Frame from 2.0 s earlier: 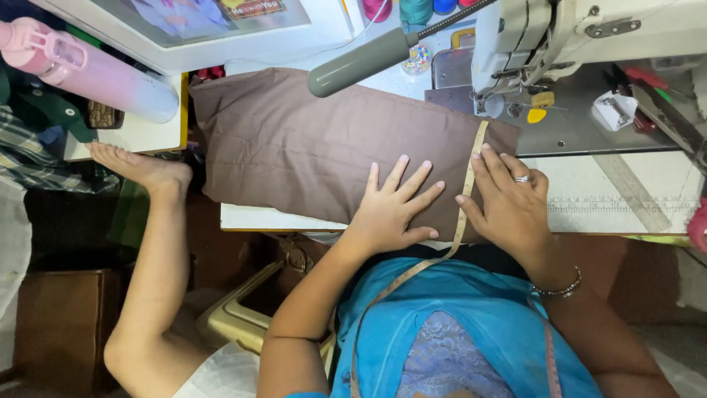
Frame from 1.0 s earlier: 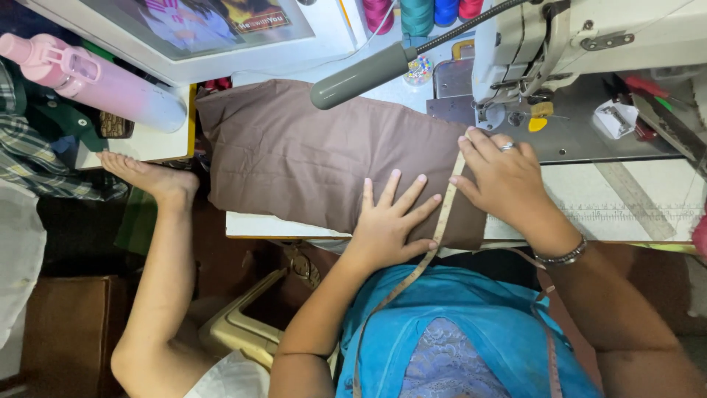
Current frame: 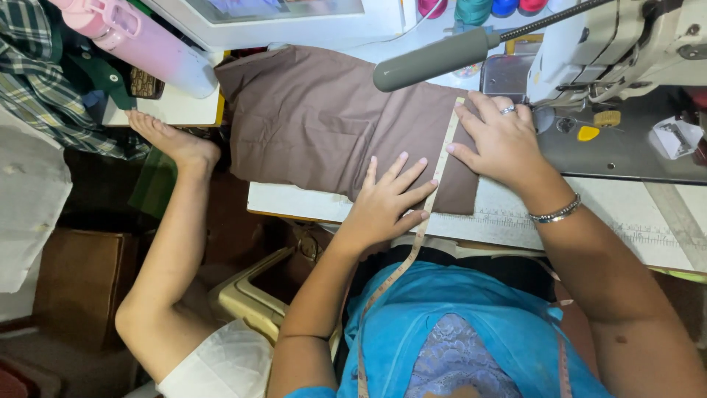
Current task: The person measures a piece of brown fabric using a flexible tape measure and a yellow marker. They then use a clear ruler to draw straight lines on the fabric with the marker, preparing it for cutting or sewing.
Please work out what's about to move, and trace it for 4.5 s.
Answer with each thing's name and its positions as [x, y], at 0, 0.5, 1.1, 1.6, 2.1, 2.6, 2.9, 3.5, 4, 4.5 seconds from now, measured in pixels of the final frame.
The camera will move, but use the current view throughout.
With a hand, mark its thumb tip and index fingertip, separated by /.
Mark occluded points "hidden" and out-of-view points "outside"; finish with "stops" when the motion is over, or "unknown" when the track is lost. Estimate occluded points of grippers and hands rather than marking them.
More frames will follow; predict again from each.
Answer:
left hand: [429, 215]/[438, 185] [433, 232]/[438, 184] [431, 237]/[438, 193] [429, 239]/[437, 195] [425, 212]/[435, 196] [426, 215]/[435, 196] [426, 221]/[436, 196] stops
right hand: [452, 149]/[459, 108] [451, 158]/[457, 116] [448, 160]/[455, 119] [444, 166]/[454, 121] [446, 193]/[447, 147] [446, 213]/[444, 174] [449, 214]/[439, 192] [449, 214]/[442, 193] [448, 214]/[441, 192] [448, 215]/[450, 190]

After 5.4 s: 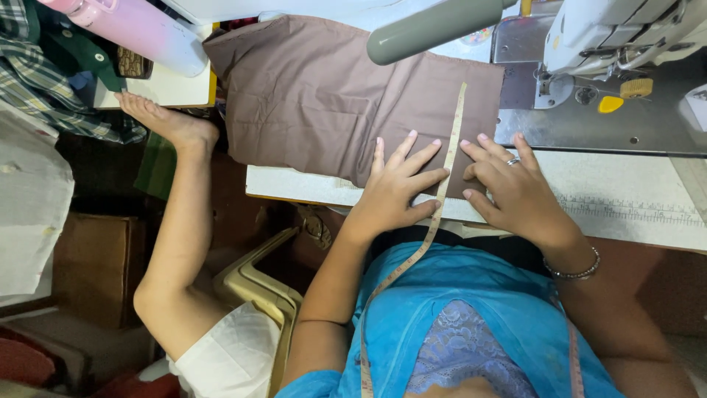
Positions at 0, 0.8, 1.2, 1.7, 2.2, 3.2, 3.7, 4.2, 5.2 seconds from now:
yellow tailor's chalk: [610, 104] [610, 104] [610, 104] [610, 104] [610, 104] [610, 104] [610, 104] [604, 109] [469, 198]
left hand: [437, 206]/[449, 175] [438, 207]/[448, 176] [438, 208]/[448, 176] [437, 208]/[448, 176] [438, 210]/[447, 176] [451, 148]/[464, 116] [450, 145]/[466, 113] [451, 145]/[466, 115] [451, 151]/[463, 118]
right hand: [462, 194]/[467, 179] [464, 193]/[468, 181] [466, 194]/[467, 178] [466, 194]/[462, 176] [467, 194]/[453, 191] [470, 193]/[450, 193] [559, 140]/[552, 123] [616, 121]/[615, 96] [470, 205]/[454, 202]

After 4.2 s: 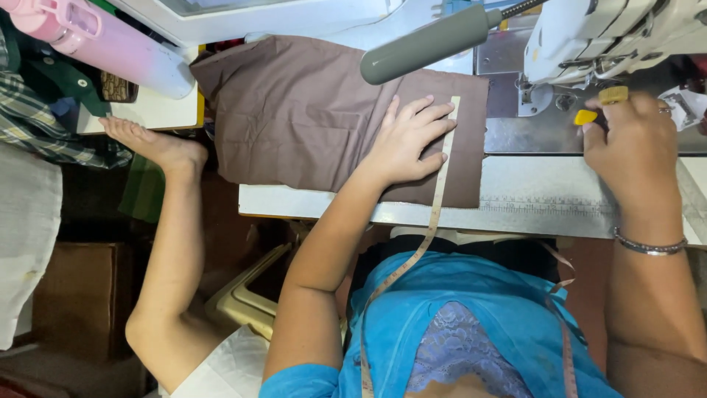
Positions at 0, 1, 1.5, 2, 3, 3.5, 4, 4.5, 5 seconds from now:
brown fabric: [345, 117] [345, 117] [345, 117] [345, 117] [345, 117] [347, 137] [376, 161] [373, 159] [378, 166]
flexible tape measure: [435, 216] [437, 217] [437, 215] [435, 217] [436, 216] [438, 230] [444, 267] [380, 271] [380, 271]
yellow tailor's chalk: [584, 116] [463, 207] [460, 148] [457, 95] [469, 137] [476, 160] [520, 217] [582, 182] hidden
left hand: [442, 156]/[454, 127] [442, 162]/[452, 130] [442, 161]/[452, 129] [441, 166]/[450, 133] [440, 166]/[450, 132] [443, 180]/[450, 156] [450, 283]/[441, 275] [397, 225]/[394, 203] [236, 87]/[234, 65]
right hand: [596, 126]/[593, 103] [465, 214]/[448, 212] [469, 194]/[453, 189] [458, 97]/[458, 91] [456, 89]/[454, 101] [485, 158]/[478, 160] [525, 217]/[513, 208] [585, 188]/[582, 177] [540, 178]/[539, 155]

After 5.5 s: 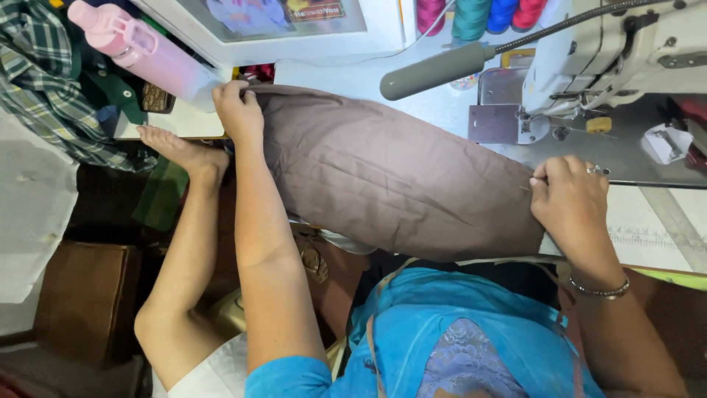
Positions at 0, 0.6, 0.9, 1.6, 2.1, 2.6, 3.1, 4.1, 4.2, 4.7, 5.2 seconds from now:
brown fabric: [392, 177] [337, 219] [331, 246] [401, 193] [399, 186] [403, 193] [401, 188] [402, 187] [400, 184] [382, 198] [307, 235]
left hand: [227, 121]/[150, 126] [155, 134]/[153, 127] [159, 152]/[165, 149] [212, 138]/[155, 128] [219, 125]/[148, 131] [228, 135]/[146, 126] [228, 126]/[142, 125] [299, 95]/[303, 94] [298, 96]/[302, 93] [263, 104]/[267, 103] [203, 164]/[213, 154]
right hand: [537, 183]/[541, 180] [535, 236]/[535, 225] [552, 291]/[542, 282] [548, 197]/[543, 192] [542, 196]/[542, 182] [500, 217]/[516, 179] [500, 214]/[515, 175] [490, 215]/[507, 176] [506, 201]/[514, 170] [509, 203]/[515, 199] [434, 306]/[443, 302]

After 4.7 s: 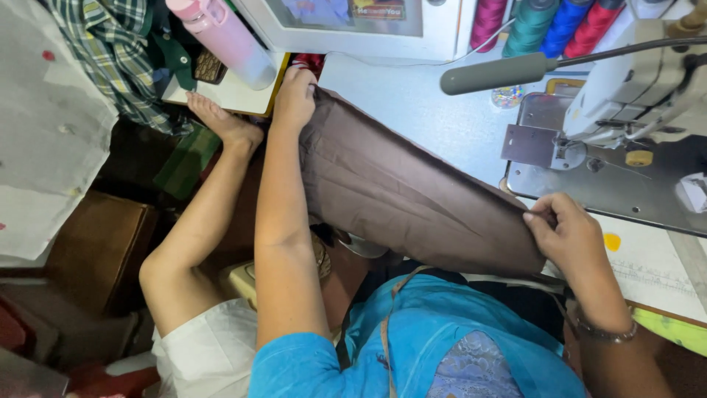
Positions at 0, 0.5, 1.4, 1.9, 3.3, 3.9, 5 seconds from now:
brown fabric: [409, 190] [334, 211] [393, 218] [425, 194] [417, 187] stops
left hand: [309, 86]/[313, 85] [242, 132]/[254, 124] [279, 134]/[284, 138] [339, 86]/[334, 87] [346, 81]/[329, 62] [363, 87]/[340, 70] [353, 101]/[345, 80]
right hand: [530, 219]/[537, 216] [441, 302]/[450, 300] [518, 255]/[515, 237] [568, 225]/[569, 205] [501, 231]/[520, 193] stops

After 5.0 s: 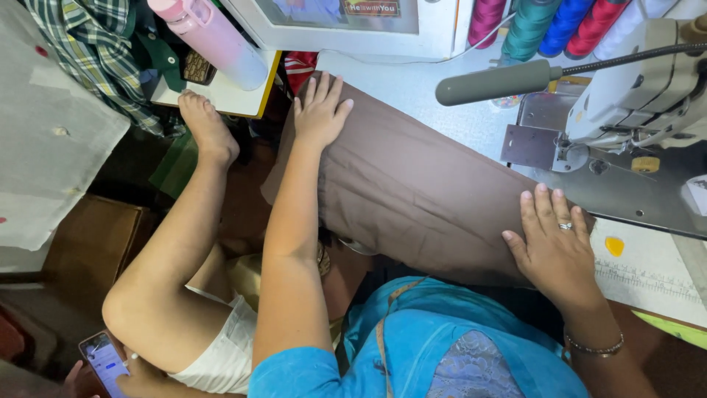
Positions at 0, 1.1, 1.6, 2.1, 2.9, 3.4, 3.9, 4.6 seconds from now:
metal ruler: [693, 263] [693, 263] [693, 263] [693, 263] [679, 247] hidden hidden [481, 198]
left hand: [350, 99]/[341, 76] [338, 80]/[322, 64] [346, 77]/[322, 59] [363, 93]/[338, 77] [364, 93]/[340, 75] [355, 94]/[342, 77] [346, 99]/[341, 82] [350, 99]/[343, 84]
right hand: [507, 235]/[526, 195] [509, 234]/[528, 195] [509, 235]/[527, 195] [505, 236]/[523, 197] [666, 250]/[684, 219] [698, 290]/outside unknown

